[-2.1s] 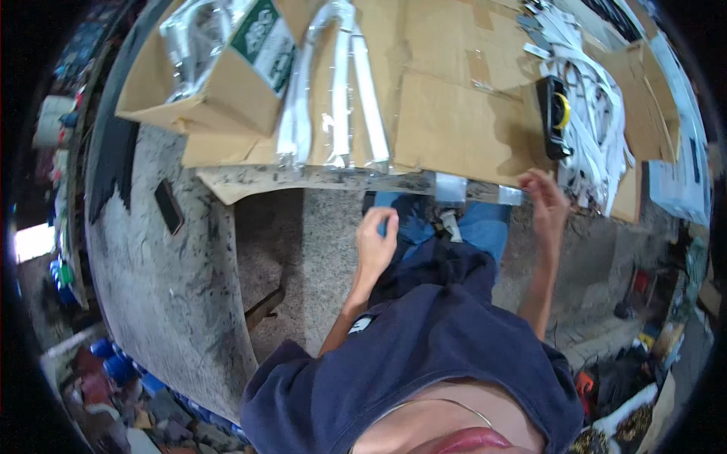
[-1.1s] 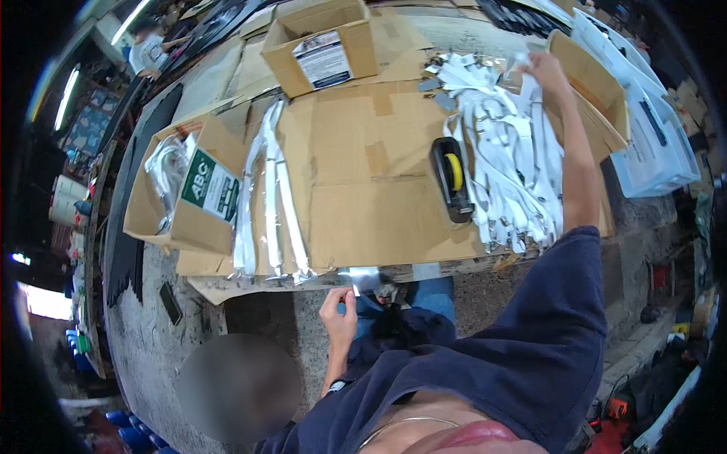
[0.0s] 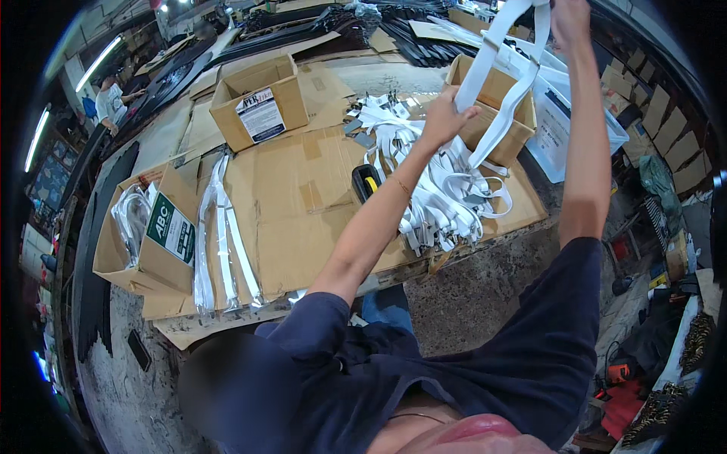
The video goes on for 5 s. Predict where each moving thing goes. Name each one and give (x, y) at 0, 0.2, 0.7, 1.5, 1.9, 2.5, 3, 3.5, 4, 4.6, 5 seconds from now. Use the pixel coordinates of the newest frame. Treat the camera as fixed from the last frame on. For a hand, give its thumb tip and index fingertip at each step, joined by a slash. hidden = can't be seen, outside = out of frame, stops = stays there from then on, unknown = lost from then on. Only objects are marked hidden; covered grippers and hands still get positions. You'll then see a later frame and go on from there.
white Y-shaped suspenders: (491, 48) (470, 27) (332, 54) (283, 180) (288, 181) (281, 192) (283, 199) (286, 185) (320, 176) (323, 169) (314, 167)
left hand: (481, 113)/(464, 95) (454, 125)/(447, 120) (381, 201)/(376, 182) (308, 227)/(312, 216) (314, 231)/(312, 227) (292, 265)/(270, 245) (281, 285)/(273, 281) (305, 215)/(296, 205) (320, 175)/(314, 163) (314, 166)/(311, 160) (315, 170)/(306, 160)
right hand: outside outside outside (320, 226)/(323, 232) (325, 234)/(325, 230) (348, 248)/(354, 240) (354, 261)/(357, 248) (380, 263)/(379, 251) (390, 273)/(385, 264) (333, 180)/(338, 172) (345, 238)/(346, 216)

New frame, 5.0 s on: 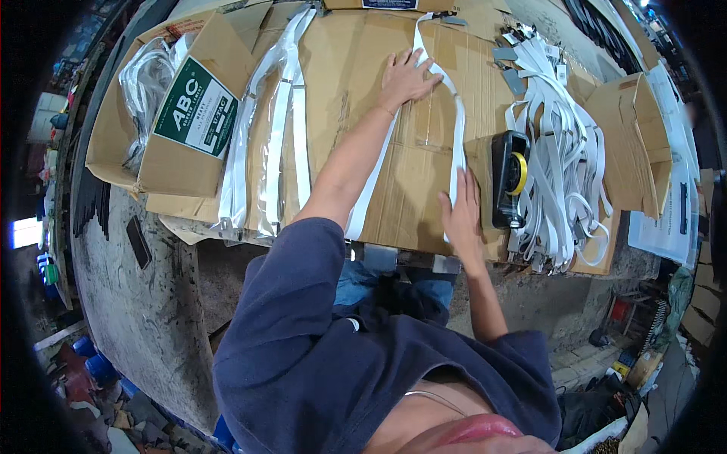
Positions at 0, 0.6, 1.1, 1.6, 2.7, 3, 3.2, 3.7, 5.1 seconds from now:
white Y-shaped suspenders: (448, 82) (444, 91) (396, 102) stops
clear plastic sleeve: hidden hidden hidden hidden (344, 271) (273, 333) (245, 393) (335, 361) (313, 309)
left hand: (439, 80)/(430, 59) (440, 81)/(429, 58) (383, 111)/(372, 89) (351, 259)/(352, 258) (342, 270)/(343, 270) (175, 378)/(182, 362) (148, 450)/(138, 446) (291, 324)/(289, 320) (306, 287)/(298, 265)
right hand: (447, 193)/(462, 169) (478, 241)/(481, 239) (457, 250)/(462, 241) (390, 279)/(391, 274) (385, 243)/(385, 225) (378, 237)/(379, 221) (372, 246)/(373, 226) (313, 323)/(306, 318) (318, 295)/(318, 273)

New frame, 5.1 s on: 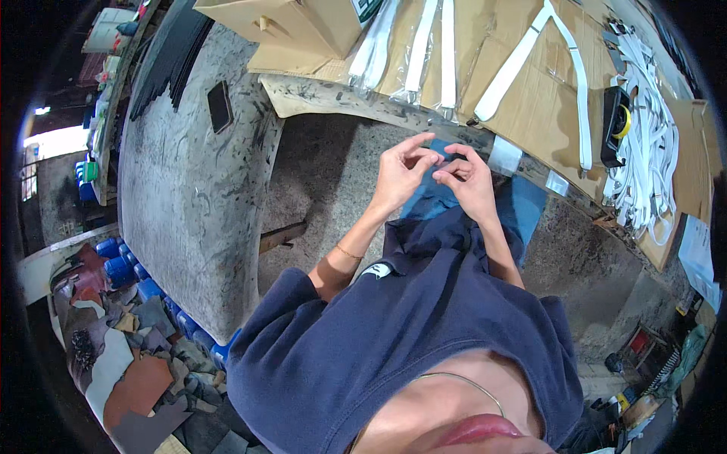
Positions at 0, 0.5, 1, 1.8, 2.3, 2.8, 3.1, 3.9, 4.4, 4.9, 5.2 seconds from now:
clear plastic sleeve: (429, 187) (445, 181) (473, 183) (449, 177) (448, 166) (462, 179) (469, 179) (477, 179) (471, 182) (464, 175) (461, 170)
left hand: (436, 156)/(430, 134) (452, 158)/(450, 150) (480, 159)/(477, 146) (448, 148)/(449, 146) (445, 136)/(447, 134) (464, 151)/(458, 144) (473, 155)/(473, 152) (484, 149)/(472, 135) (473, 154)/(472, 152) (457, 156)/(453, 155) (454, 151)/(448, 148)
right hand: (438, 174)/(444, 152) (455, 172)/(459, 142) (476, 172)/(481, 142) (453, 169)/(459, 138) (456, 169)/(463, 138) (466, 169)/(474, 139) (474, 169)/(481, 138) (477, 168)/(485, 138) (474, 165)/(480, 140) (481, 135)/(484, 128) (479, 109)/(491, 115)

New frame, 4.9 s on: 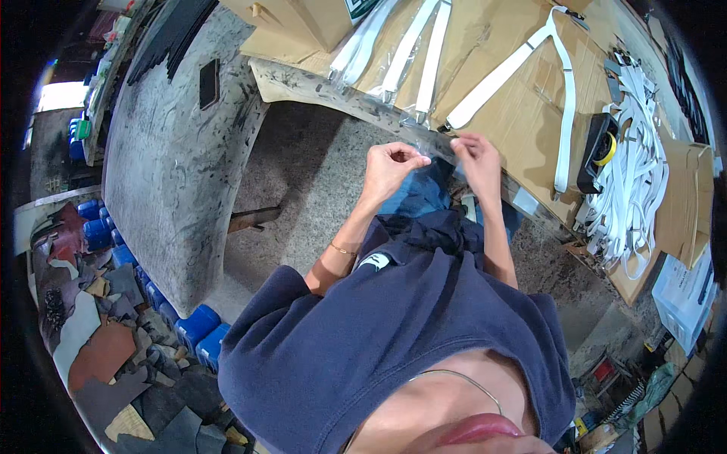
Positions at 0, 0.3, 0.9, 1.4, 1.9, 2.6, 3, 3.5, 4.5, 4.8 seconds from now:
white Y-shaped suspenders: (526, 49) (524, 48) (524, 48) (528, 51) (529, 52) (519, 60) (524, 53) (527, 52) (514, 34) (506, 3)
clear plastic sleeve: (428, 179) (425, 173) (443, 171) (459, 171) (458, 165) (464, 134) (473, 116) (488, 111) (486, 92) (460, 71)
left hand: (423, 160)/(420, 159) (422, 155)/(417, 151) (444, 154)/(441, 149) (459, 152)/(458, 150) (465, 137)/(463, 138) (489, 110)/(485, 110) (503, 76)/(492, 66) (520, 69)/(507, 57) (521, 31)/(517, 26) outside
right hand: (451, 142)/(457, 135) (456, 116)/(468, 124) (482, 117)/(481, 117) (479, 124)/(486, 128) (473, 124)/(476, 117) (495, 87)/(489, 86) (517, 63)/(511, 61) (527, 57)/(525, 59) (529, 46)/(524, 48) (545, 109)/(541, 109)

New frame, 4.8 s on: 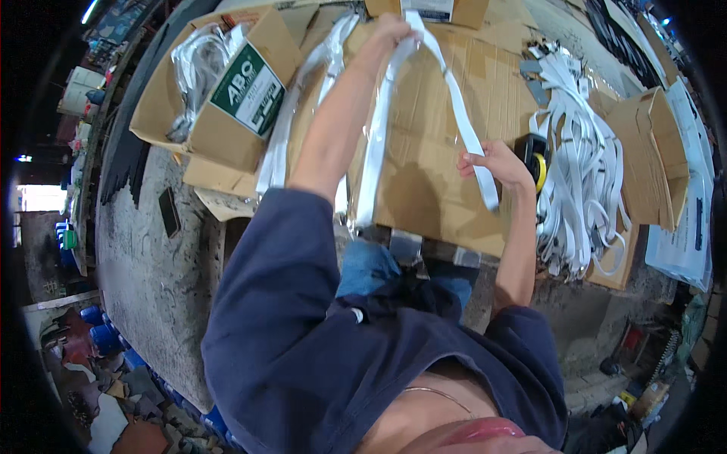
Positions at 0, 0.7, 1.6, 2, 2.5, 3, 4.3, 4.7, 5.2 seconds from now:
white Y-shaped suspenders: (401, 54) (466, 135) (414, 87) (415, 97) (402, 108) stops
clear plastic sleeve: (375, 148) (370, 162) stops
clear plastic sleeve: hidden hidden hidden (400, 235) (401, 233) (212, 270) (374, 273) (370, 275) (369, 257)
left hand: (417, 30)/(415, 29) (385, 256)/(396, 246) (393, 231)/(393, 226) (398, 232)/(392, 228) (403, 218)/(399, 213) unknown
right hand: (465, 157)/(462, 157) (462, 164)/(461, 158) (452, 165)/(456, 153) (458, 177)/(473, 158) (421, 241)/(414, 232) (421, 238)/(412, 230) (406, 264)/(407, 264) (401, 266)/(402, 267) (412, 251)/(414, 248)

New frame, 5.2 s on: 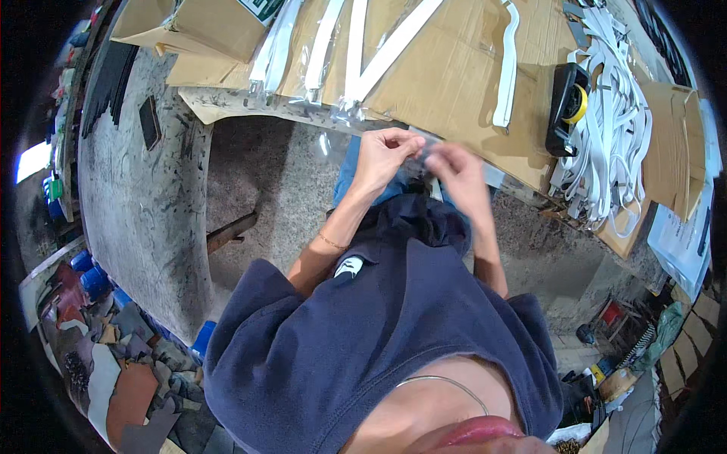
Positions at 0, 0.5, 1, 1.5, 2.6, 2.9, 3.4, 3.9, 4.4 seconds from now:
white Y-shaped suspenders: (423, 11) outside (514, 36) (504, 41) outside outside outside outside outside
clear plastic sleeve: (381, 159) (439, 165) (449, 166) (446, 166) (466, 109) (472, 105) (474, 95) (476, 82) (478, 90)
left hand: (420, 142)/(422, 141) (455, 143)/(452, 141) (467, 145)/(465, 141) (472, 119)/(473, 117) (493, 40)/(481, 40) (495, 34)/(477, 32) (497, 19)/(477, 18) outside (488, 23)/(488, 27)
right hand: (431, 159)/(433, 157) (501, 108)/(495, 106) (488, 108)/(488, 107) (476, 105)/(473, 110) (493, 14)/(478, 17) outside/(492, 6) outside (494, 6)/(485, 11) outside/(500, 8)

